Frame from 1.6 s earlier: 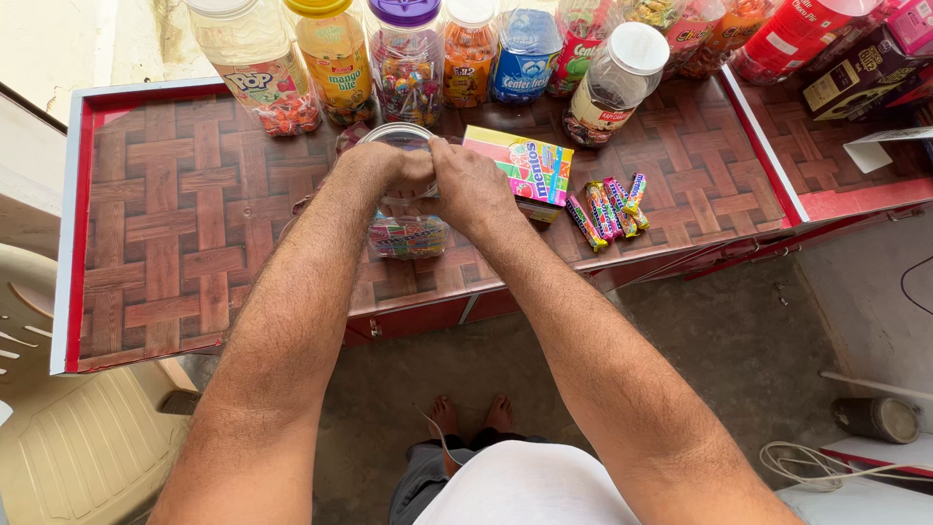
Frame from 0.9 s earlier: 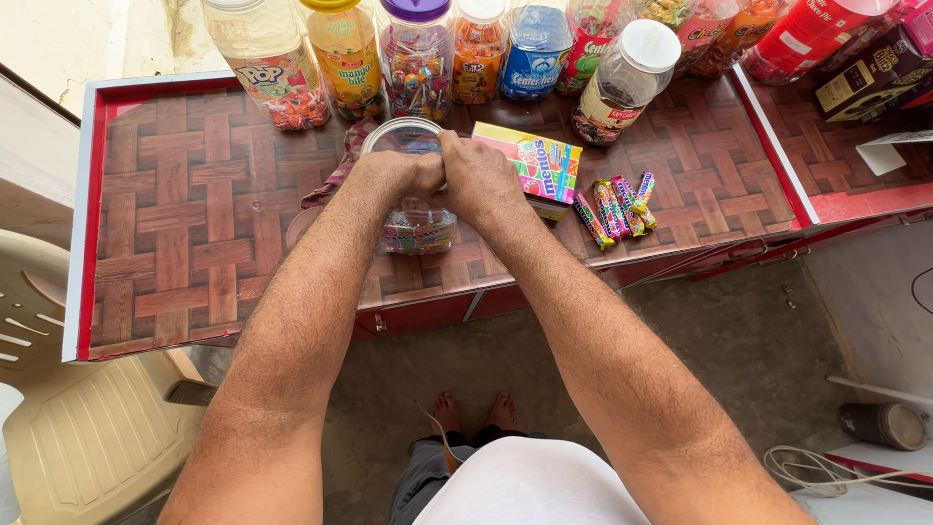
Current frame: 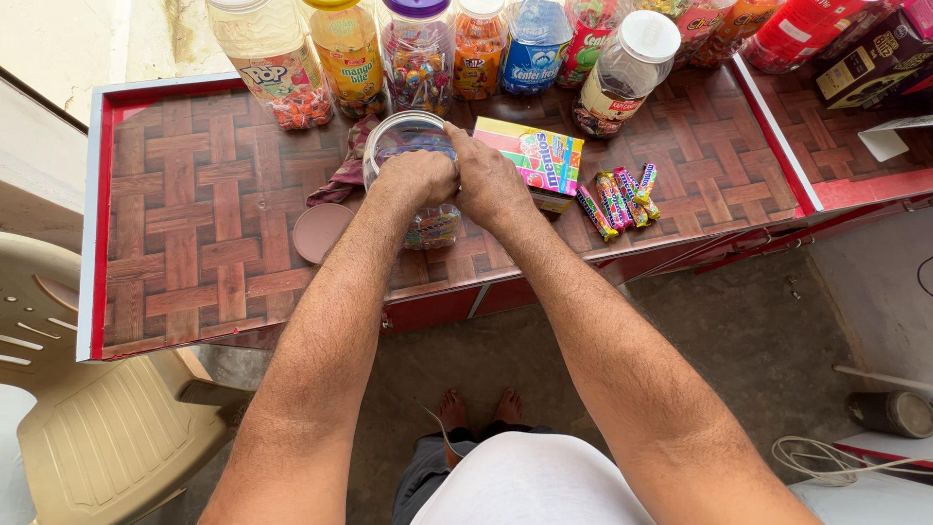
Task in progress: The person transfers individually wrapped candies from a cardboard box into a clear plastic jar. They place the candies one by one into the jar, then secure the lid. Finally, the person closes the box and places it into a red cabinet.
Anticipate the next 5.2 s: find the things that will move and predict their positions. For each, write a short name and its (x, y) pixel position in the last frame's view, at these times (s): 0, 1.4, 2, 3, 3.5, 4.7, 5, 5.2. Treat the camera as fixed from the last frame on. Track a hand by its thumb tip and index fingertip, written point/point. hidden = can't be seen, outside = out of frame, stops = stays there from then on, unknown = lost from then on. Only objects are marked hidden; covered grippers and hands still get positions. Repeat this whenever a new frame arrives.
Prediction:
clear plastic Mentos jar: (413, 181) (410, 178) (403, 173) (403, 173) (399, 177) (378, 198) stops
Mentos cardboard box: (531, 160) (531, 160) (555, 157) (539, 143) (539, 151) stops
left hand: (452, 198)/(447, 187) (460, 183)/(435, 177) (497, 137)/(467, 113) (506, 186)/(495, 137) (464, 139)/(452, 143) (515, 164)/(487, 142) (513, 163)/(482, 160) (513, 162)/(482, 156)
right hand: (450, 195)/(448, 124) (432, 201)/(452, 122) (487, 178)/(495, 116) (515, 187)/(531, 146) (506, 164)/(490, 134) (521, 167)/(535, 155) (518, 163)/(544, 145) (516, 156)/(537, 148)

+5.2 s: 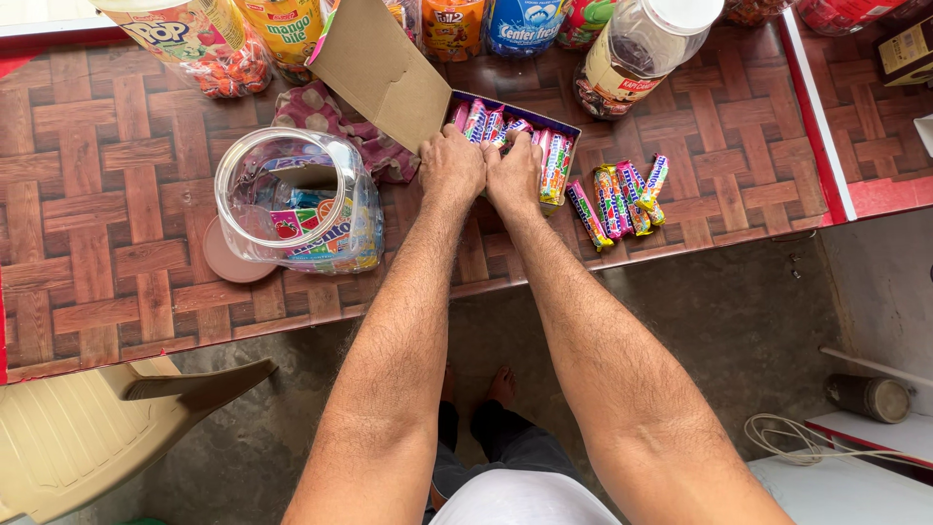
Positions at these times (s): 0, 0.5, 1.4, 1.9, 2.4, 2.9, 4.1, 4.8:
clear plastic Mentos jar: (300, 203) (300, 203) (300, 203) (314, 208) (290, 238) (332, 222) (338, 194) (337, 196)
handful of pink Mentos rolls: (488, 128) (481, 118) (263, 78) (253, 225) (251, 254) (249, 316) (303, 250) (289, 239)
left hand: (483, 150)/(446, 138) (475, 148)/(457, 140) (267, 46)/(291, 80) (256, 206)/(247, 181) (275, 273)/(269, 258) (374, 296)/(365, 284) (277, 235)/(286, 223) (285, 273)/(301, 239)
right hand: (487, 143)/(515, 133) (490, 146)/(504, 125) (280, 98)/(283, 25) (299, 220)/(269, 179) (300, 237)/(287, 226) (301, 282)/(275, 269) (333, 271)/(319, 272) (314, 260)/(291, 243)

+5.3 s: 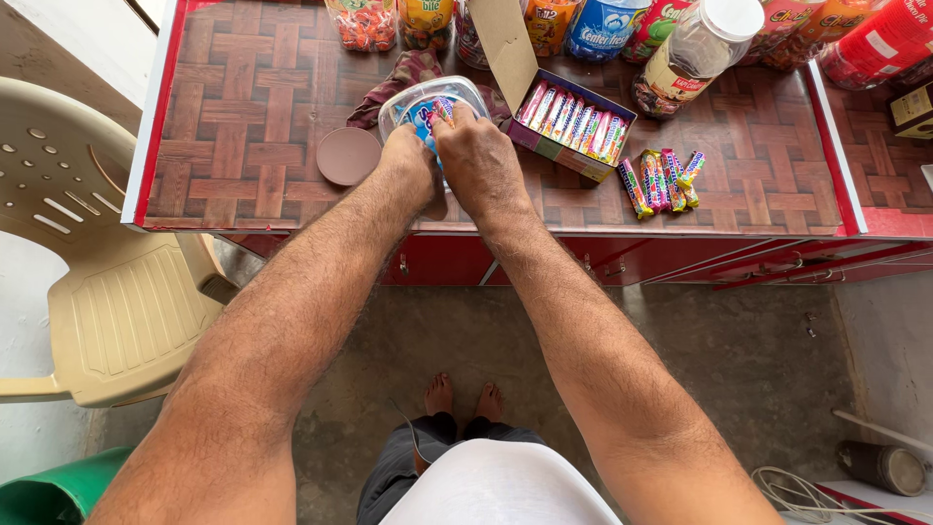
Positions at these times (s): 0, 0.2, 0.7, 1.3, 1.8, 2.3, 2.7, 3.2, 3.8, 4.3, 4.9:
clear plastic Mentos jar: (432, 128) (432, 128) (435, 123) (456, 136) (460, 138) (456, 140) (466, 139) (460, 139) (468, 141) (461, 162) (421, 147)
handful of pink Mentos rolls: (440, 118) (440, 123) (444, 118) (462, 138) (452, 140) (467, 134) (479, 130) (469, 126) (450, 145) (438, 156) hidden
left hand: (427, 207)/(428, 179) (451, 204)/(445, 177) (472, 198)/(459, 171) (449, 198)/(446, 165) (431, 178)/(445, 139) (415, 191)/(429, 158) (422, 192)/(441, 158) (418, 188)/(424, 161) (424, 193)/(435, 165) (438, 232)/(440, 189) (408, 202)/(402, 186)
right hand: (453, 146)/(444, 127) (450, 139)/(439, 116) (453, 124)/(443, 111) (477, 139)/(475, 139) (458, 151)/(448, 131) (468, 179)/(457, 165) (472, 179)/(459, 151) (466, 177)/(467, 138) (475, 175)/(469, 166) (435, 173)/(444, 154) (410, 168)/(410, 166)

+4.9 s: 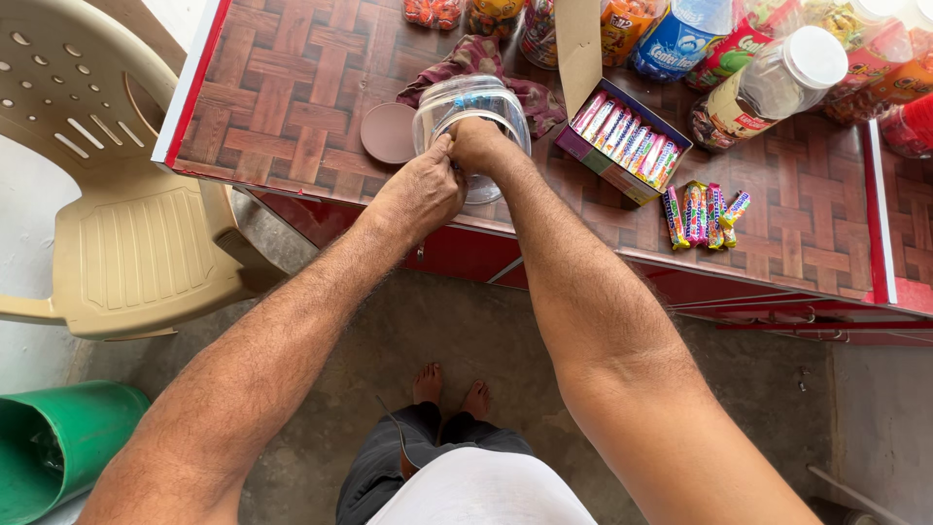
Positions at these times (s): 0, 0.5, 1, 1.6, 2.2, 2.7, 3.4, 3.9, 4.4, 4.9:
clear plastic Mentos jar: (471, 134) (475, 126) (490, 127) (480, 131) (481, 130) (479, 132) (485, 136) (482, 136) (487, 136) (494, 147)
left hand: (445, 187)/(442, 170) (456, 195)/(449, 189) (454, 202)/(446, 204) (454, 194)/(444, 197) stops
right hand: (450, 153)/(450, 151) (454, 144)/(498, 107) (451, 121)/(490, 120) (448, 146)/(472, 109) (453, 150)/(468, 133) (431, 149)/(442, 122) (471, 135)/(481, 129) (472, 148)/(483, 138) (469, 153)/(477, 126) (466, 186)/(465, 179)

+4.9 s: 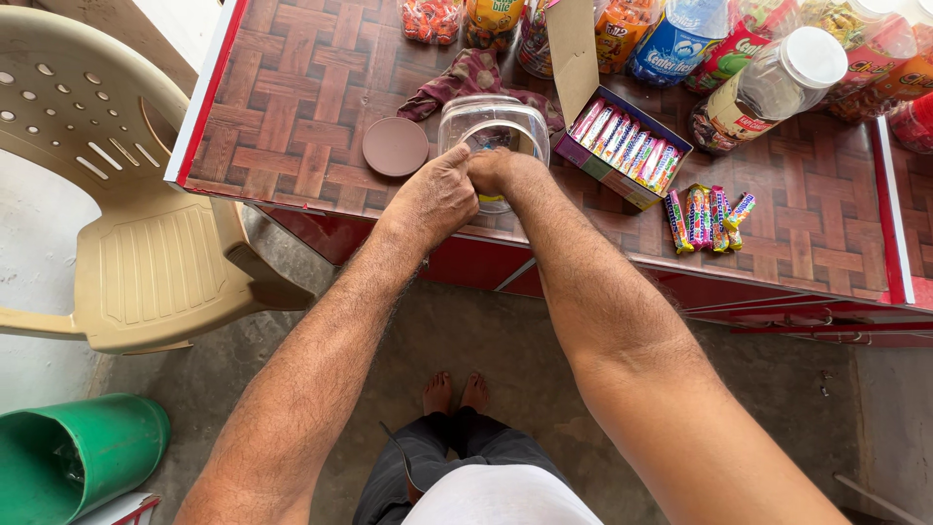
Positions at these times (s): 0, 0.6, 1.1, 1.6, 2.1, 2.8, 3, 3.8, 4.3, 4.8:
clear plastic Mentos jar: (493, 149) (498, 155) (478, 136) (465, 107) (494, 107) (564, 121) (572, 117) (569, 110) (599, 138) (637, 157)
bunch of rainbow Mentos rolls: (707, 217) (707, 217) (707, 217) (707, 217) (707, 217) (707, 217) (707, 217) (707, 217) (707, 217) (708, 196)
left hand: (451, 198)/(441, 199) (469, 212)/(482, 191) (474, 219)/(502, 120) (479, 177)/(503, 80) (533, 171)/(534, 71) (619, 181)/(621, 85) (618, 165)/(619, 79) (619, 165)/(630, 77) (644, 197)/(667, 112) (678, 207)/(713, 130)
right hand: (467, 189)/(466, 182) (466, 180)/(468, 176) (460, 157)/(452, 141) (486, 115)/(499, 123) (522, 104)/(531, 103) (623, 115)/(640, 117) (651, 113)/(652, 114) (623, 143)/(664, 139) (655, 172)/(694, 159) (669, 199)/(719, 173)

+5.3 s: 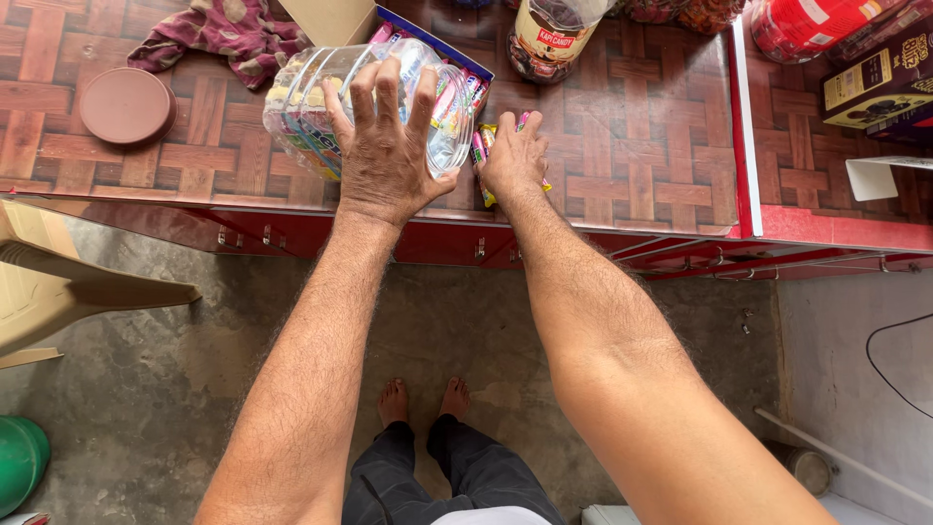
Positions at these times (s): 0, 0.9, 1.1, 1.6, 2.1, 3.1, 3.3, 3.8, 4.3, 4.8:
clear plastic Mentos jar: (370, 112) (362, 111) (364, 112) (361, 106) (349, 106) (350, 106) (343, 101) (300, 94) (281, 67) (271, 49)
bunch of rainbow Mentos rolls: (509, 153) (496, 146) (529, 144) (471, 124) (398, 102) hidden hidden hidden hidden hidden
left hand: (458, 171)/(431, 69) (455, 175)/(419, 66) (449, 177)/(417, 65) (442, 179)/(398, 61) (421, 183)/(380, 59) (421, 184)/(388, 61) (411, 175)/(378, 55) (382, 159)/(310, 40) (380, 116)/(302, 4) (366, 99)/outside
right hand: (479, 172)/(507, 124) (469, 181)/(516, 144) (496, 163)/(551, 144) (472, 171)/(456, 115) (388, 139)/(401, 108) (373, 124)/(369, 112) (377, 112)/(383, 104) (427, 90)/(454, 91) (397, 56)/(455, 78) (396, 76)/(463, 71)

